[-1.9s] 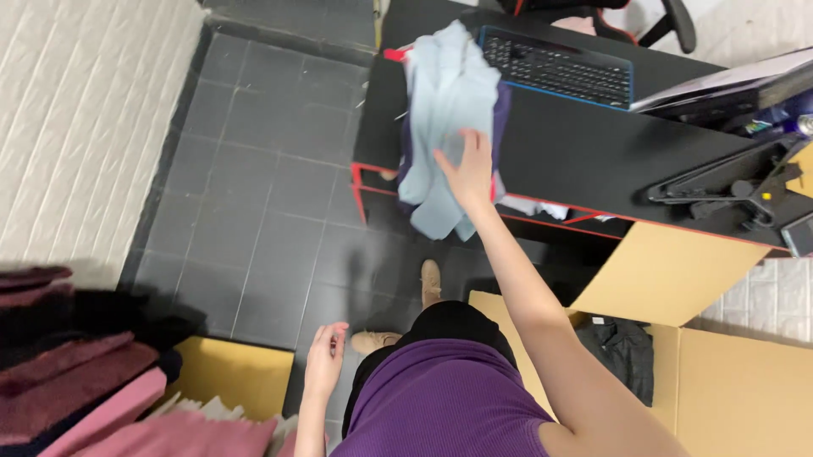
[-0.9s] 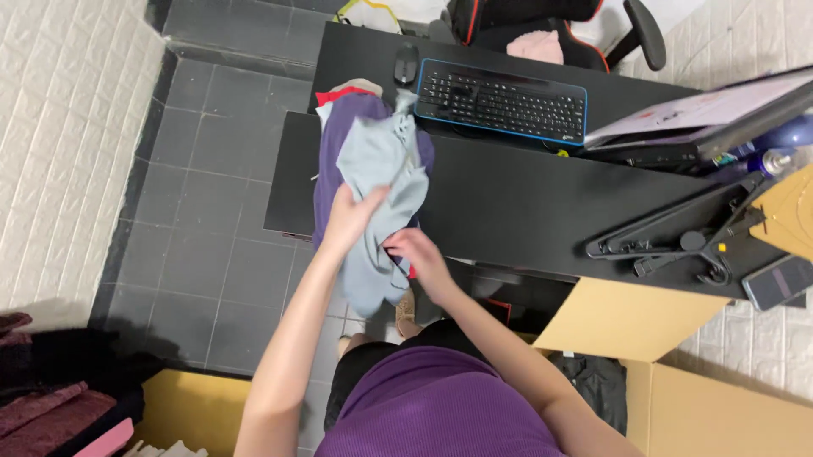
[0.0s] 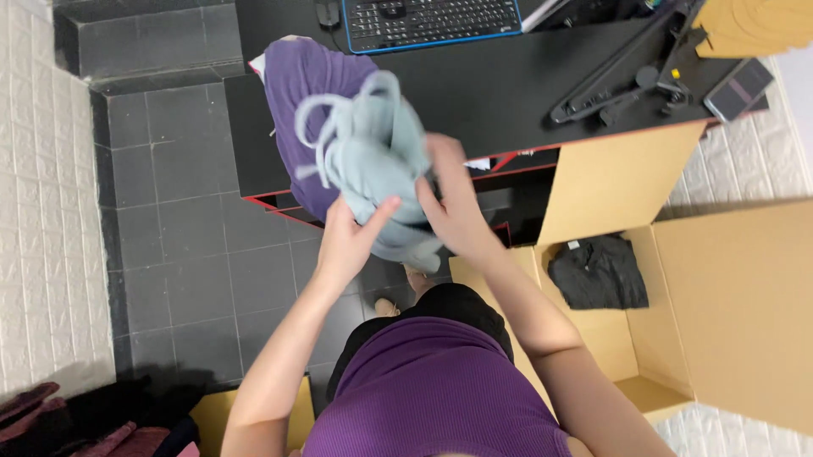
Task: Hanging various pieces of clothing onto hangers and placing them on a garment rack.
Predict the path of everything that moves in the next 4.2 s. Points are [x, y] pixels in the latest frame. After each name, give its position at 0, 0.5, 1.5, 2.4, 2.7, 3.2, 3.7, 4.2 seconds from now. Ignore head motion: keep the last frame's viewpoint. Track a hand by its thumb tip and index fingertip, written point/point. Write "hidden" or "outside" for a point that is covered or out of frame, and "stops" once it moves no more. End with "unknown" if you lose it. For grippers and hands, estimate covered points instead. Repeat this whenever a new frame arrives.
light blue tie-strap top: [377, 165] [432, 214] [444, 284] [538, 219] [516, 184] [522, 164] [549, 146] [520, 165]
black plastic hanger: [625, 74] [625, 74] [625, 74] [625, 74] [625, 74] [641, 62] [665, 95] [489, 156]
left hand: [396, 203]/[380, 174] [436, 284]/[431, 240] [400, 281]/[410, 262] [539, 222]/[508, 230] [536, 205]/[511, 216] [519, 168]/[492, 170] [573, 164]/[565, 166] [557, 148]/[548, 151]
right hand: [418, 175]/[415, 136] [437, 236]/[457, 199] [520, 257]/[520, 240] [604, 157]/[590, 159] [659, 108]/[660, 119] [706, 84]/[696, 95] [708, 74]/[701, 83] [530, 140]/[533, 153]

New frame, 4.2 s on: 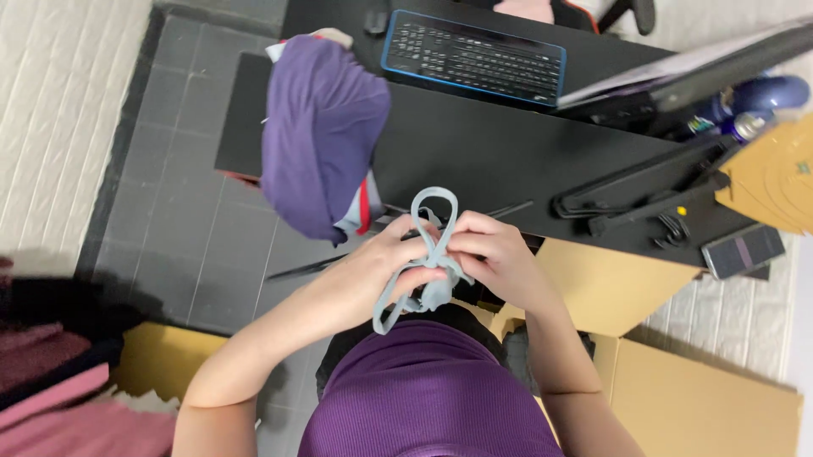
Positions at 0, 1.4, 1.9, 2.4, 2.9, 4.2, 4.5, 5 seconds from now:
light blue tie-strap top: [429, 264] [107, 378] [26, 434] outside outside outside outside outside
black plastic hanger: [413, 239] [192, 303] [131, 340] [63, 440] outside outside outside outside
left hand: [446, 273]/[441, 270] [10, 383]/[32, 371] outside outside outside outside outside outside
right hand: [448, 244]/[443, 258] [152, 322]/[172, 315] [90, 348]/[88, 349] outside outside outside outside outside

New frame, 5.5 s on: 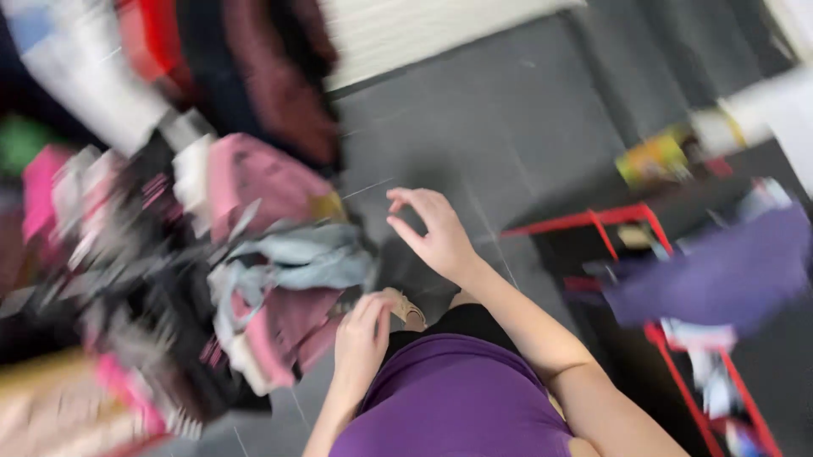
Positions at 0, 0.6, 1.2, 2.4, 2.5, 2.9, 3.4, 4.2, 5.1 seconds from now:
dark purple top: [718, 269] [718, 269] [780, 281] [763, 385] [789, 407] [745, 372] [722, 413] outside outside
left hand: [387, 308]/[394, 306] [501, 298]/[508, 297] [754, 275]/[720, 275] outside outside outside [763, 384]/[774, 388] outside outside
right hand: [390, 219]/[389, 197] [720, 268]/[773, 283] [762, 328]/[755, 327] outside outside [766, 424]/[779, 419] outside outside outside

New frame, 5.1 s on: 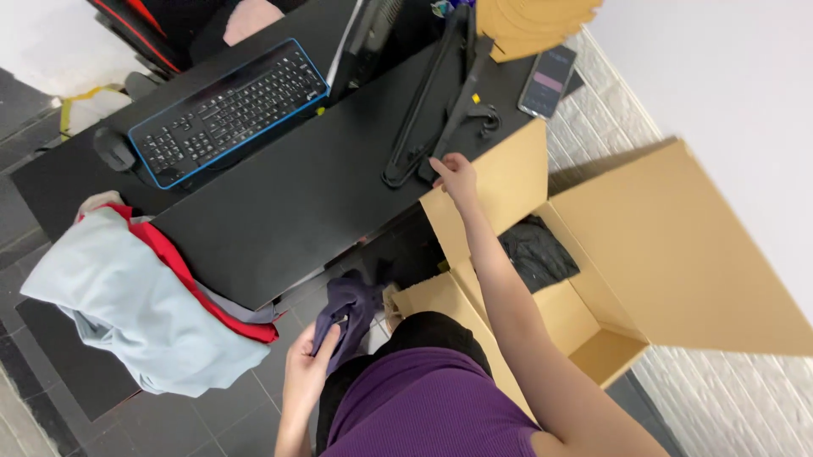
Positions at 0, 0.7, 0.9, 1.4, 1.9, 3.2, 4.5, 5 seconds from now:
dark purple top: [346, 315] [339, 306] [342, 306] [342, 304] [334, 302] [330, 308] outside outside
black clip hanger: [457, 108] [385, 130] [366, 155] [300, 185] [313, 190] stops
black plastic hanger: [432, 104] [432, 104] [432, 104] [432, 104] [432, 104] [453, 116] [352, 324] [338, 346]
left hand: [336, 328]/[342, 317] [337, 314]/[346, 312] [332, 320]/[342, 316] [329, 318]/[336, 313] [332, 318]/[337, 330] [317, 321]/[328, 324] outside outside
right hand: [432, 158]/[441, 164] [390, 212]/[400, 213] [372, 228]/[381, 230] [343, 233]/[350, 231] [430, 129]/[444, 149] [460, 165]/[455, 160] [335, 445]/[344, 443] outside

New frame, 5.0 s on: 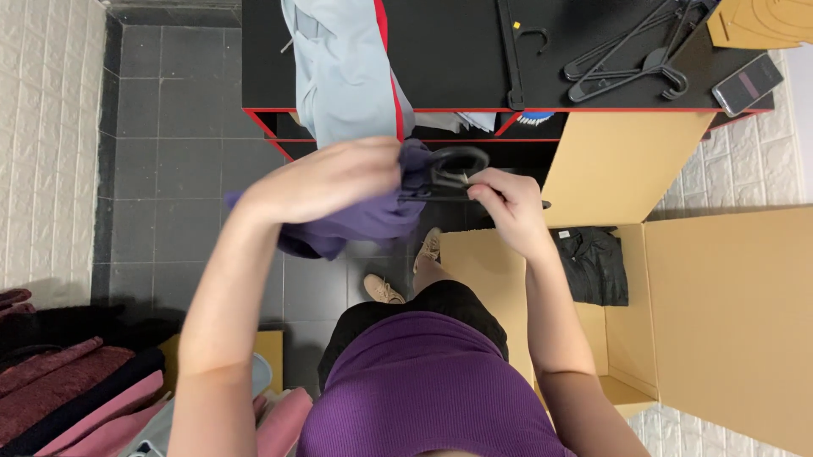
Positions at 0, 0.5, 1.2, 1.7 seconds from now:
dark purple top: [356, 213] [365, 218] [387, 229] [413, 233]
black plastic hanger: [438, 190] [424, 172] [395, 196] [393, 204]
left hand: [403, 182]/[418, 178] [375, 185]/[383, 173] [353, 219]/[355, 206] [346, 223]/[345, 203]
right hand: [470, 184]/[466, 192] [448, 225]/[454, 225] [472, 195]/[470, 180] [572, 218]/[533, 189]

